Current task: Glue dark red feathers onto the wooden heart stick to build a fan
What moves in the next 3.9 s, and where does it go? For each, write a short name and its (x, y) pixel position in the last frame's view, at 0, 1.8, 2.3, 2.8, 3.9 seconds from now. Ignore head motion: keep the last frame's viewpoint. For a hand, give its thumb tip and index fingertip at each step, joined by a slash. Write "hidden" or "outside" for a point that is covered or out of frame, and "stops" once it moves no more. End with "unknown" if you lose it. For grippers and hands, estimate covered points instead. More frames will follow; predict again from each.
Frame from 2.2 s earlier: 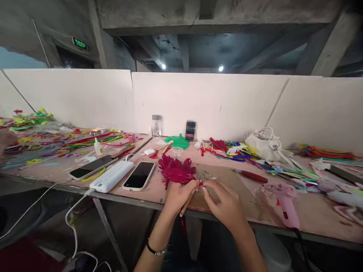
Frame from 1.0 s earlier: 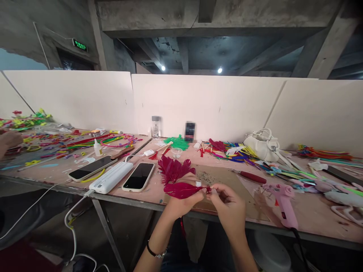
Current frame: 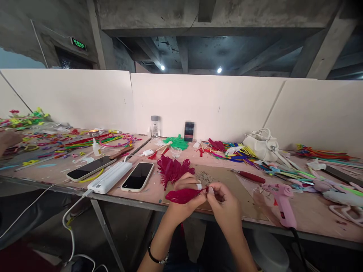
dark red feather: (183, 196) (178, 202) (159, 185) (175, 179) (197, 195)
left hand: (207, 189)/(203, 202) (205, 196)/(202, 208) (184, 189)/(182, 198) (196, 190)/(196, 204) (213, 210)/(211, 220)
right hand: (210, 189)/(208, 190) (217, 203)/(215, 203) unknown

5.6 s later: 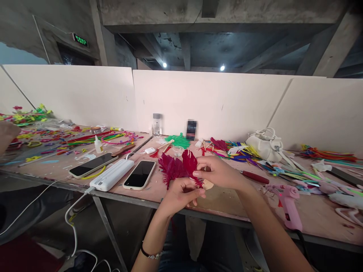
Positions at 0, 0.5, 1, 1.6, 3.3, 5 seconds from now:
dark red feather: (190, 164) (173, 164) (174, 171) (180, 170) (229, 239) (209, 188)
wooden heart stick with red tassel: (202, 187) (187, 191) (195, 199) (195, 199) (212, 195) (205, 180)
left hand: (208, 190)/(204, 196) (197, 179)/(192, 186) (202, 183)/(201, 193) (207, 187)/(203, 192) (204, 201)/(210, 201) (209, 183)/(217, 177)
right hand: (194, 172)/(204, 175) (205, 156)/(199, 155) (208, 178)/(203, 170) (194, 178)/(196, 182) (270, 183)/(266, 170) unknown

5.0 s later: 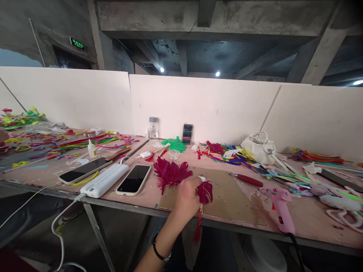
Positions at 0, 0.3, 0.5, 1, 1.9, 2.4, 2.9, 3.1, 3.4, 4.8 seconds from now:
dark red feather: (205, 193) (204, 218) (203, 220) (188, 213) (193, 200) stops
pink hot glue gun: (282, 206) (282, 206) (282, 206) (280, 203) (245, 219) (243, 220) (244, 219) (244, 219) (244, 220) (247, 220)
left hand: (204, 188)/(213, 181) (207, 196)/(216, 179) (200, 190)/(217, 181) (210, 189)/(209, 190) (207, 194)/(204, 194) (208, 196)/(205, 196) stops

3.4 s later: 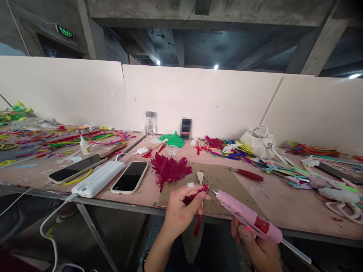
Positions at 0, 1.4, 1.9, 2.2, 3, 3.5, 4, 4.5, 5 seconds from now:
dark red feather: (191, 198) (191, 198) (186, 195) (191, 190) (174, 185) (167, 174) (160, 179) (160, 188) (161, 190)
wooden heart stick with red tassel: (200, 181) (200, 181) (200, 181) (200, 181) (200, 181) (202, 184) (199, 180) (200, 187) (202, 198)
pink hot glue gun: (247, 217) (249, 216) (267, 200) (271, 200) (283, 200) stops
left hand: (208, 194)/(207, 192) (207, 195)/(207, 193) (199, 190)/(202, 189) (200, 186)/(201, 178) (193, 184)/(198, 185) (183, 178)/(180, 182) (179, 176)/(177, 180) (180, 183)/(178, 190) (181, 183)/(178, 189)
right hand: (238, 224)/(234, 237) (238, 223)/(235, 239) (253, 208)/(243, 206) unknown

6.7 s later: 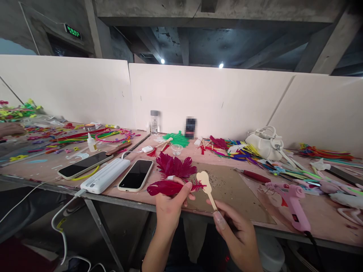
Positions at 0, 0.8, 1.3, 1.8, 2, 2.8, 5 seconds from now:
dark red feather: (169, 188) (170, 188) (170, 185) (167, 194) (167, 194) (167, 195) (163, 198)
wooden heart stick with red tassel: (212, 199) (211, 200) (212, 199) (208, 203) (208, 204) (208, 204) (204, 206)
left hand: (191, 181)/(187, 188) (191, 181)/(188, 189) (186, 181)/(187, 176) (194, 189)/(192, 201) (194, 188)/(191, 204) (195, 187)/(192, 206) (193, 190)/(192, 202)
right hand: (214, 213)/(206, 200) (214, 214)/(207, 201) (215, 214)/(207, 201) (213, 216)/(205, 204) (213, 217)/(204, 204) (214, 218)/(204, 205) (210, 217)/(200, 208)

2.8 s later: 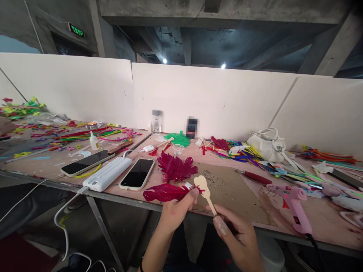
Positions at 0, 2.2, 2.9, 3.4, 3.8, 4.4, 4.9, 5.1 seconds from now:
wooden heart stick with red tassel: (210, 203) (206, 205) (210, 219) (211, 229) stops
left hand: (196, 186)/(193, 205) (195, 190)/(193, 201) (197, 194)/(196, 202) (202, 205)/(198, 209) (203, 207)/(200, 212) (202, 207)/(198, 215) stops
right hand: (215, 217)/(205, 205) (211, 216)/(201, 207) (216, 215)/(206, 201) (206, 204)/(206, 213) stops

